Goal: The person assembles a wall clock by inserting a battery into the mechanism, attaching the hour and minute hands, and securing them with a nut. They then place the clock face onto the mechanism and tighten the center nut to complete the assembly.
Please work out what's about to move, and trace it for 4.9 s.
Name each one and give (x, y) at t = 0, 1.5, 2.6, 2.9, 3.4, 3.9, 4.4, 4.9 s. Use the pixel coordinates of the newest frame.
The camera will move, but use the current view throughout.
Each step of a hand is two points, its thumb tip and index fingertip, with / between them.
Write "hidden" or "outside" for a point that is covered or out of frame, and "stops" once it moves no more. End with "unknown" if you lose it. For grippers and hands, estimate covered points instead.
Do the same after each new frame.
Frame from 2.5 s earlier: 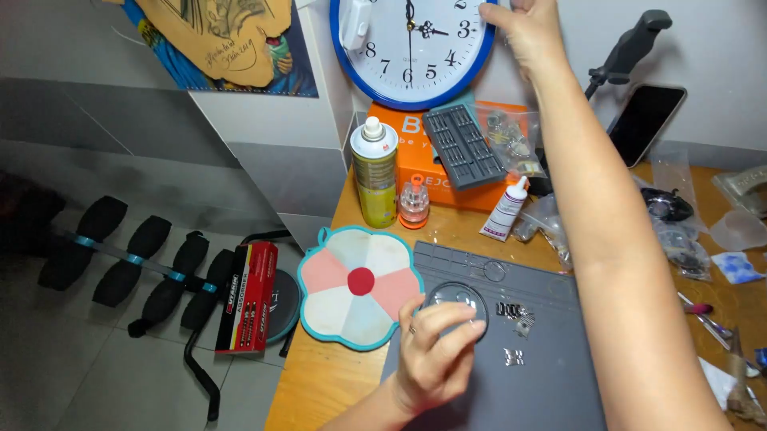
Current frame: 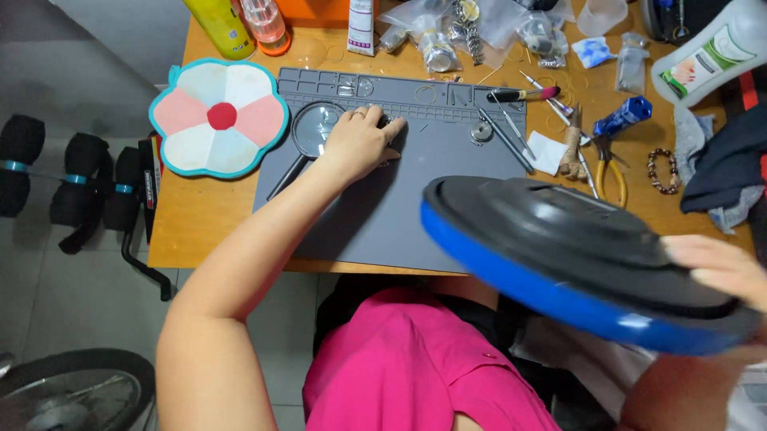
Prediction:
blue-rimmed wall clock: (587, 257) (446, 191) (434, 187) (434, 187) (430, 186) (425, 191) (431, 195) (435, 191)
dark metal watch band: (383, 121) (390, 110) (387, 86) stops
small silver watch clasp: (364, 136) (364, 136) (364, 136) (364, 136) (359, 129) (359, 124) (378, 107) (396, 92)
left hand: (397, 156)/(398, 120) (382, 125)/(400, 114) (388, 77)/(388, 66) (368, 108)/(373, 96) (354, 137)/(360, 130) (361, 129)/(358, 121) (388, 90)/(382, 85) (350, 81)/(352, 68)
right hand: (683, 342)/(665, 277) (520, 195)/(499, 180) (522, 192)/(486, 172) (531, 213)/(485, 171) (517, 215)/(493, 184) (508, 224)/(487, 188) (512, 227)/(492, 191) (514, 239)/(520, 198)

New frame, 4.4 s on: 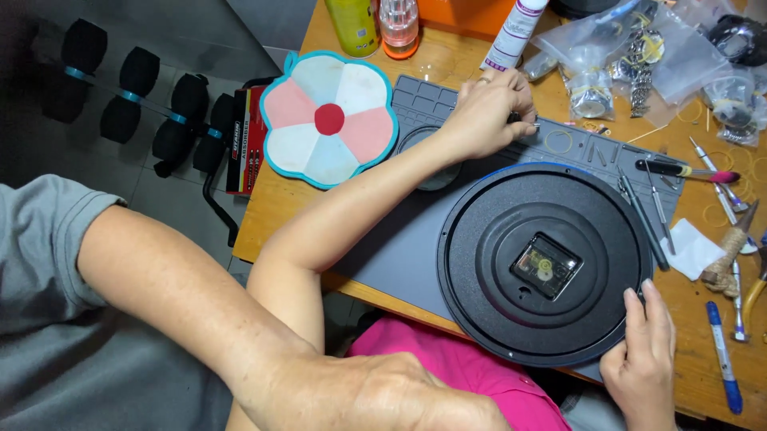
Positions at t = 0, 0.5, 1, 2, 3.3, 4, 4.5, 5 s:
blue-rimmed wall clock: (545, 265) (551, 259) (552, 250) (516, 261) (523, 225) stops
dark precision screwdriver: (644, 221) (644, 221) (644, 221) (644, 221) (700, 216) (509, 223) (491, 243) (502, 207)
small silver watch clasp: (513, 150) (540, 134) (540, 134) (540, 134) hidden hidden hidden hidden
left hand: (532, 133)/(527, 126) (499, 129)/(505, 112) (445, 244)/(446, 214) (453, 334)/(424, 238) (486, 144)/(486, 120) (555, 176)/(567, 181) (539, 184)/(564, 203) (538, 165)/(559, 162)
right hand: (640, 339)/(631, 294) (638, 354)/(665, 312) (633, 345)/(670, 302) (590, 312)/(638, 280) (732, 257)/(724, 249) (563, 228)/(565, 214) (609, 165)/(603, 159) (594, 108)/(587, 99)

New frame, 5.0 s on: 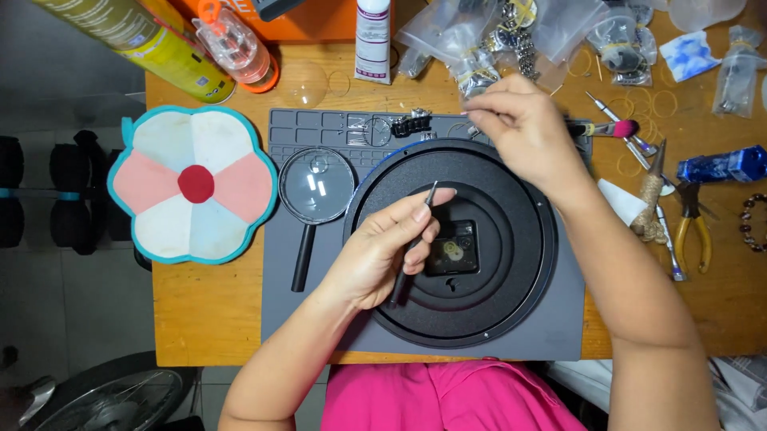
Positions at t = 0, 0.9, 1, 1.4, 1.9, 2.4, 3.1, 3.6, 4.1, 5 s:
dark precision screwdriver: (412, 248) (415, 260) (414, 258) (414, 246) (420, 250) (440, 266) (434, 279) (439, 268) (432, 268) (623, 217)
pink-tipped makeup brush: (596, 129) (596, 129) (613, 125) (592, 104) (587, 98) (589, 102) (584, 112) stops
left hand: (425, 212)/(451, 192) (423, 221)/(455, 225) (422, 218)/(454, 223) (422, 210)/(451, 202) (431, 219)/(456, 203) (457, 252)/(471, 220) (445, 251)/(473, 244) (452, 253)/(472, 243) (439, 248)/(450, 239) (545, 193)/(566, 184)
right hand: (472, 118)/(462, 109) (515, 123)/(521, 130) (526, 115)/(527, 121) (525, 134)/(531, 134) (524, 134)/(532, 135) (526, 132)/(532, 133) (459, 240)/(459, 226) (472, 241)/(466, 234) (560, 191)/(551, 142) (643, 196)/(636, 199)

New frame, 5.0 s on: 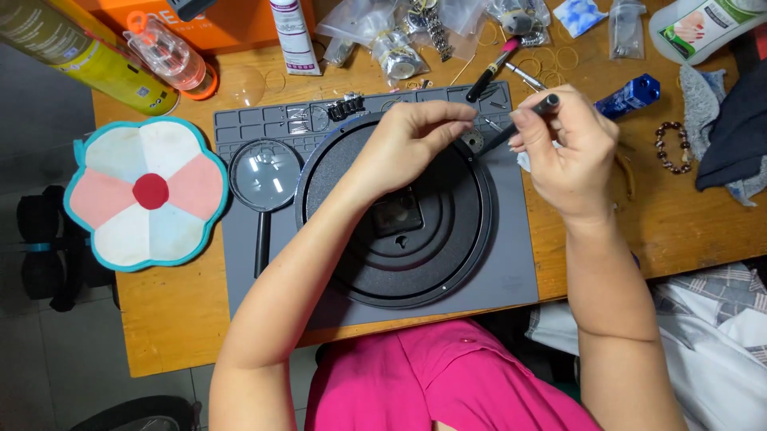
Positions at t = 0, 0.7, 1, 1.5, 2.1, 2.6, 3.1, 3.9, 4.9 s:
dark precision screwdriver: (515, 127) (496, 136) (500, 129) (499, 130) (495, 130) (497, 122) (501, 112) (501, 123) (512, 116)
left hand: (458, 128)/(475, 117) (441, 153)/(488, 128) (482, 153)/(508, 126) (498, 147)/(506, 138) (501, 147)/(508, 136) (500, 140)/(504, 126) (501, 132)/(516, 119) (496, 141)/(508, 123) (505, 140)/(512, 130)
right hand: (526, 104)/(525, 111) (491, 131)/(501, 102) (493, 124)/(509, 96) (501, 122)/(503, 97) (502, 128)/(504, 107) (499, 118)/(515, 105) (506, 109)/(504, 93) (515, 113)/(515, 97) (512, 110)/(517, 82)

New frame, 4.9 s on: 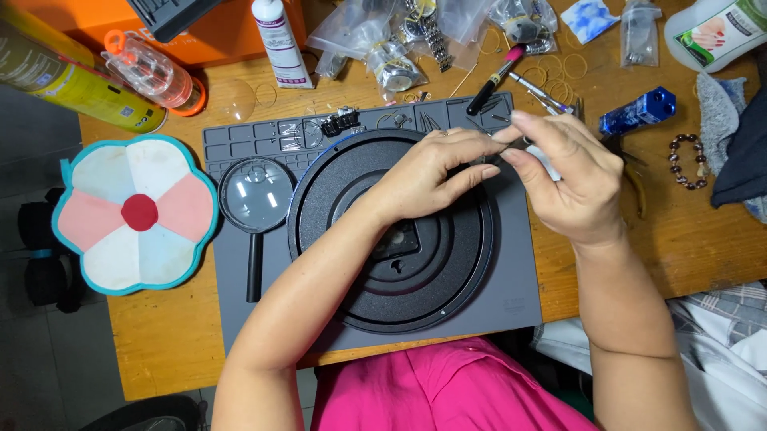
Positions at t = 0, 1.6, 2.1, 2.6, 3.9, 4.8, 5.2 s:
dark precision screwdriver: (509, 147) (563, 123) (557, 130) (551, 136) (312, 139) (314, 126) (303, 121)
left hand: (502, 170)/(510, 159) (449, 129)/(452, 119) (249, 130)/(253, 109) (223, 138)/(225, 121) (331, 158)/(329, 135) (326, 150)/(326, 130) (324, 148)/(325, 132)
right hand: (509, 144)/(514, 115) (624, 103)/(604, 94) unknown

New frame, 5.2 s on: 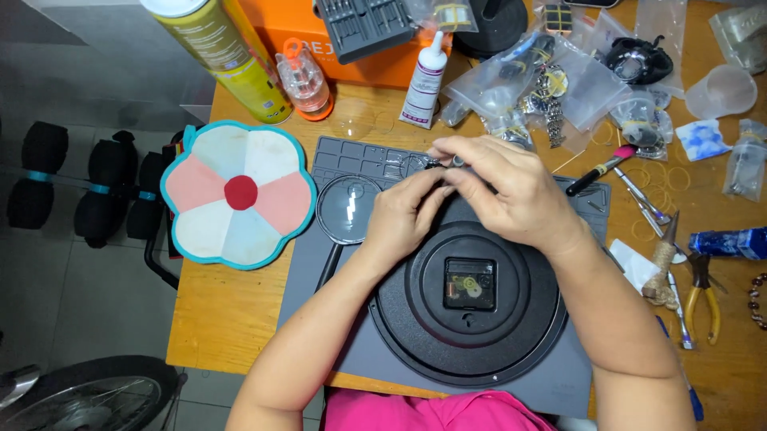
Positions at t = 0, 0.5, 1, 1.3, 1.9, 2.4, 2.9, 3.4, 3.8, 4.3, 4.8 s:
dark precision screwdriver: (452, 165) (451, 164) (451, 167) (450, 160) (457, 172) (458, 164) (504, 161) (537, 194) (589, 254) (561, 402) (583, 193)
left hand: (447, 189)/(452, 175) (448, 188)/(453, 176) (452, 188)/(454, 176) (450, 187)/(448, 175) (451, 191)/(453, 182) (446, 191)/(450, 179) (431, 191)/(425, 157) (378, 383)/(373, 340) (390, 356)/(358, 309) (430, 208)/(445, 190) (454, 196)/(476, 183)
right hand: (445, 166)/(434, 139) (453, 157)/(437, 139) (443, 167)/(436, 143) (453, 163)/(453, 145) (442, 164)/(446, 150) (452, 167)/(449, 142) (517, 146)/(513, 132) (530, 203)/(549, 216) (580, 266)/(609, 284) (558, 416)/(546, 422) (578, 180)/(594, 163)

